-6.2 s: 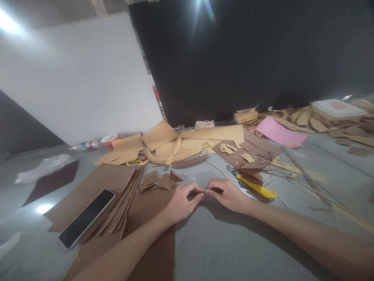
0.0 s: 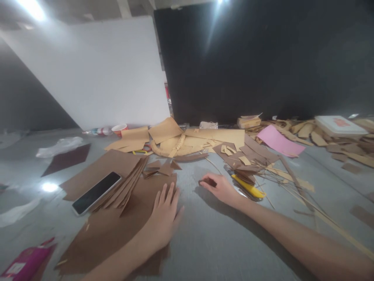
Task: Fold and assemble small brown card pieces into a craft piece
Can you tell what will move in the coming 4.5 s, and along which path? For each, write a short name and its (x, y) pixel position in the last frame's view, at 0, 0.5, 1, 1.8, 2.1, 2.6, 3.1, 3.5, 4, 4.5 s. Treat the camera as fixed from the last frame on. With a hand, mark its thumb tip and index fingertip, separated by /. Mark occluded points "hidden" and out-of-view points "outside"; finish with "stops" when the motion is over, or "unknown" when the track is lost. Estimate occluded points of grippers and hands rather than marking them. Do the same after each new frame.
small folded brown card piece: (200, 183) (200, 180) (208, 170) (208, 172) (207, 172) stops
curved brown card strip: (191, 158) (191, 158) (190, 160) (196, 178) stops
left hand: (181, 206)/(180, 189) (197, 177)/(197, 184) (202, 161)/(201, 163) (194, 182)/(201, 172) (194, 182)/(200, 172) (194, 183)/(201, 172) (193, 182)/(200, 174) stops
right hand: (201, 184)/(203, 187) (203, 181)/(205, 185) (208, 170)/(208, 175) stops

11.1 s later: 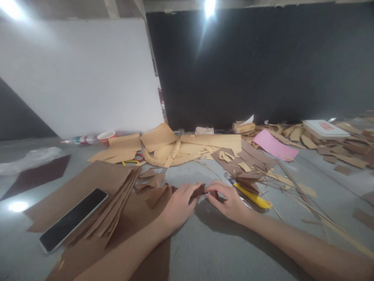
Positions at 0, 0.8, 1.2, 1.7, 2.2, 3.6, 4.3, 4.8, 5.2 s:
right hand: (208, 195)/(205, 196) (207, 189)/(207, 192) (205, 193)/(203, 197) (205, 198)/(209, 203) (207, 190)/(207, 194) (206, 191)/(207, 196) (208, 187)/(210, 190) (206, 189)/(206, 194) (211, 181)/(210, 187)

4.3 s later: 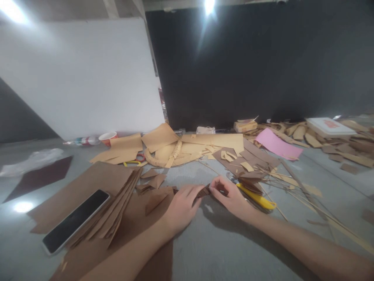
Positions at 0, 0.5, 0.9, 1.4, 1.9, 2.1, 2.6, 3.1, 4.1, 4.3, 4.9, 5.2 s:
right hand: (211, 187)/(213, 191) (208, 189)/(208, 194) (213, 182)/(212, 187) (210, 184)/(211, 193) (211, 184)/(212, 191) (210, 185)/(212, 192) (213, 184)/(211, 190) (210, 188)/(208, 192) (210, 191)/(206, 190) (212, 192)/(207, 191) (213, 194)/(209, 199) (213, 193)/(213, 196)

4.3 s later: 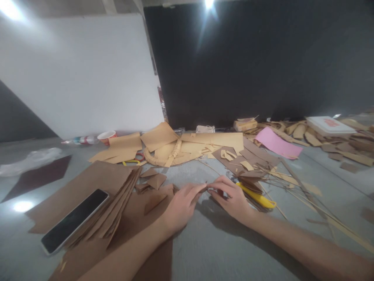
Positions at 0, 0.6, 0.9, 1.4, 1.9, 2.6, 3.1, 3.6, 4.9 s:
left hand: (199, 195)/(207, 187) (200, 199)/(209, 191) (200, 199)/(208, 190) (199, 199)/(207, 189) (201, 199)/(208, 189) (201, 200)/(207, 191) (200, 198)/(205, 190) (201, 198)/(206, 190) (202, 202)/(211, 192)
right hand: (211, 191)/(206, 190) (213, 193)/(209, 198) (212, 192)/(212, 195) (215, 197)/(209, 196) (213, 195)/(210, 195) (210, 196)/(208, 198) stops

